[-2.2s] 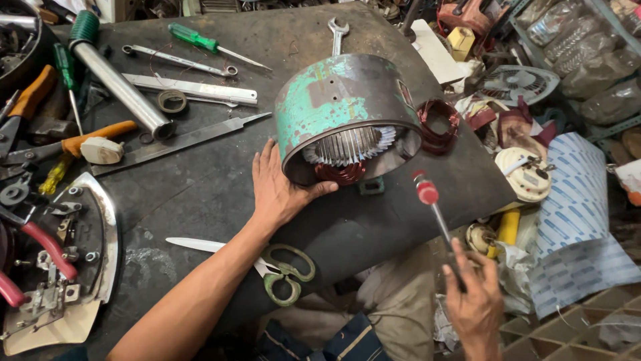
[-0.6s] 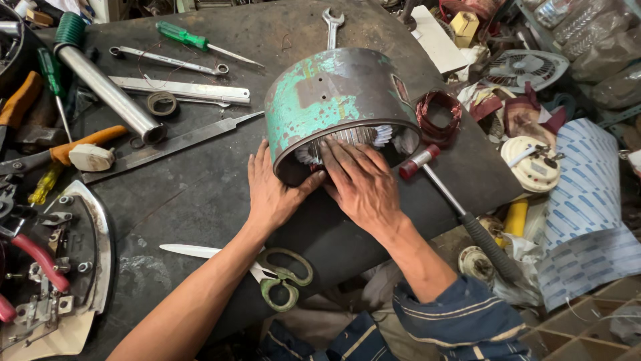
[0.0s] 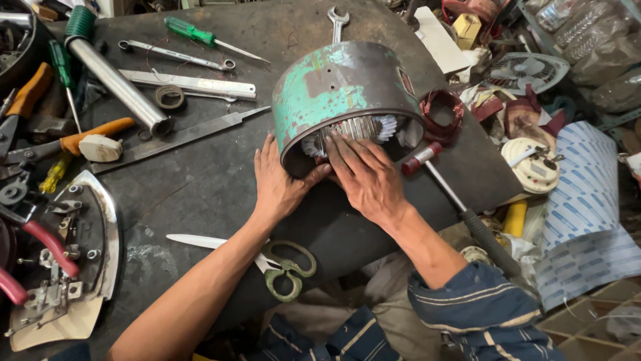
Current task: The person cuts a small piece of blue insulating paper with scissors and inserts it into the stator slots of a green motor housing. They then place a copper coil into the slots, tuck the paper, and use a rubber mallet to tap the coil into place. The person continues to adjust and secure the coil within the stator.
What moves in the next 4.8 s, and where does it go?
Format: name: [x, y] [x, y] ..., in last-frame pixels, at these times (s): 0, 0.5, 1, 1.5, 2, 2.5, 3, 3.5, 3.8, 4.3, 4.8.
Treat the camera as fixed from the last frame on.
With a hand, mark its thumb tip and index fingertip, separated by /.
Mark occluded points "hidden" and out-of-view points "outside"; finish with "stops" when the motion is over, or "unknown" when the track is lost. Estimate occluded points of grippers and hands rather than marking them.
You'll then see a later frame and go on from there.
left hand: [328, 170]/[297, 134] [328, 175]/[295, 134] [325, 176]/[289, 135] [323, 176]/[286, 137] [322, 172]/[288, 134] [324, 173]/[292, 133] [330, 175]/[297, 130] [333, 171]/[301, 129] [335, 174]/[301, 132] [338, 177]/[300, 130] [338, 179]/[305, 133]
right hand: [330, 171]/[328, 139] [370, 189]/[378, 167] [348, 188]/[353, 170] [352, 195]/[350, 180] [354, 169]/[347, 173] [376, 175]/[403, 160] [357, 164]/[366, 142] [362, 160]/[373, 143] [363, 166]/[375, 144] [367, 167]/[383, 146] [351, 192]/[357, 165]

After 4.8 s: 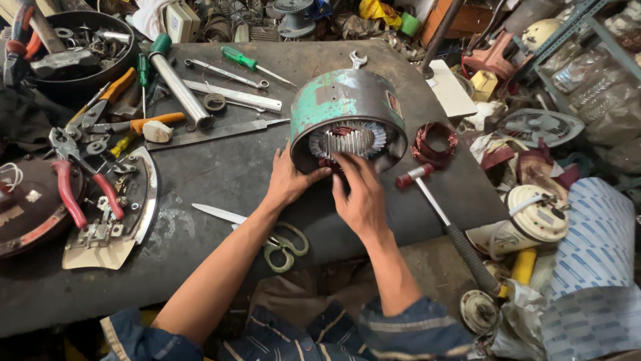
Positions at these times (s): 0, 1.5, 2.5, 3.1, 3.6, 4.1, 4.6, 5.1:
right hand: [336, 179]/[342, 156] [328, 162]/[330, 134] [330, 156]/[337, 130] [334, 159]/[334, 132] [359, 197]/[358, 176] [330, 186]/[335, 165] [329, 176]/[336, 164] [340, 192]/[352, 161]

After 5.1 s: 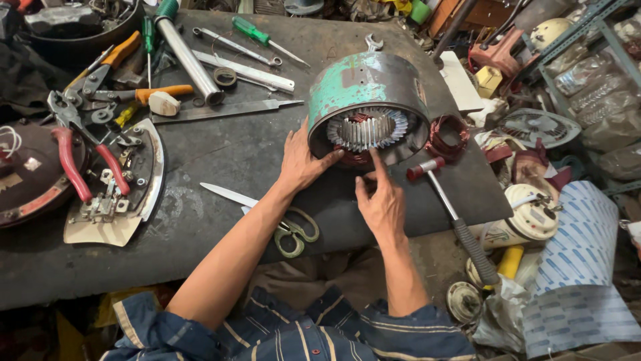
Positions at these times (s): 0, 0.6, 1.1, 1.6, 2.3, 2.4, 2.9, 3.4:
green-handled scissors: [269, 215] [269, 215] [269, 215] [269, 215] [269, 215] [269, 215] [270, 210] [266, 190]
left hand: [342, 154]/[318, 112] [341, 154]/[315, 111] [341, 153]/[316, 110] [341, 154]/[316, 109] [330, 154]/[285, 105] [322, 179]/[288, 126] [311, 226]/[289, 176] [302, 207]/[292, 160]
right hand: [357, 179]/[372, 148] [362, 182]/[368, 150] [367, 174]/[370, 143] [376, 176]/[381, 153] [384, 174]/[382, 165] [383, 175]/[381, 166] [377, 179]/[376, 172] [372, 189]/[375, 172]

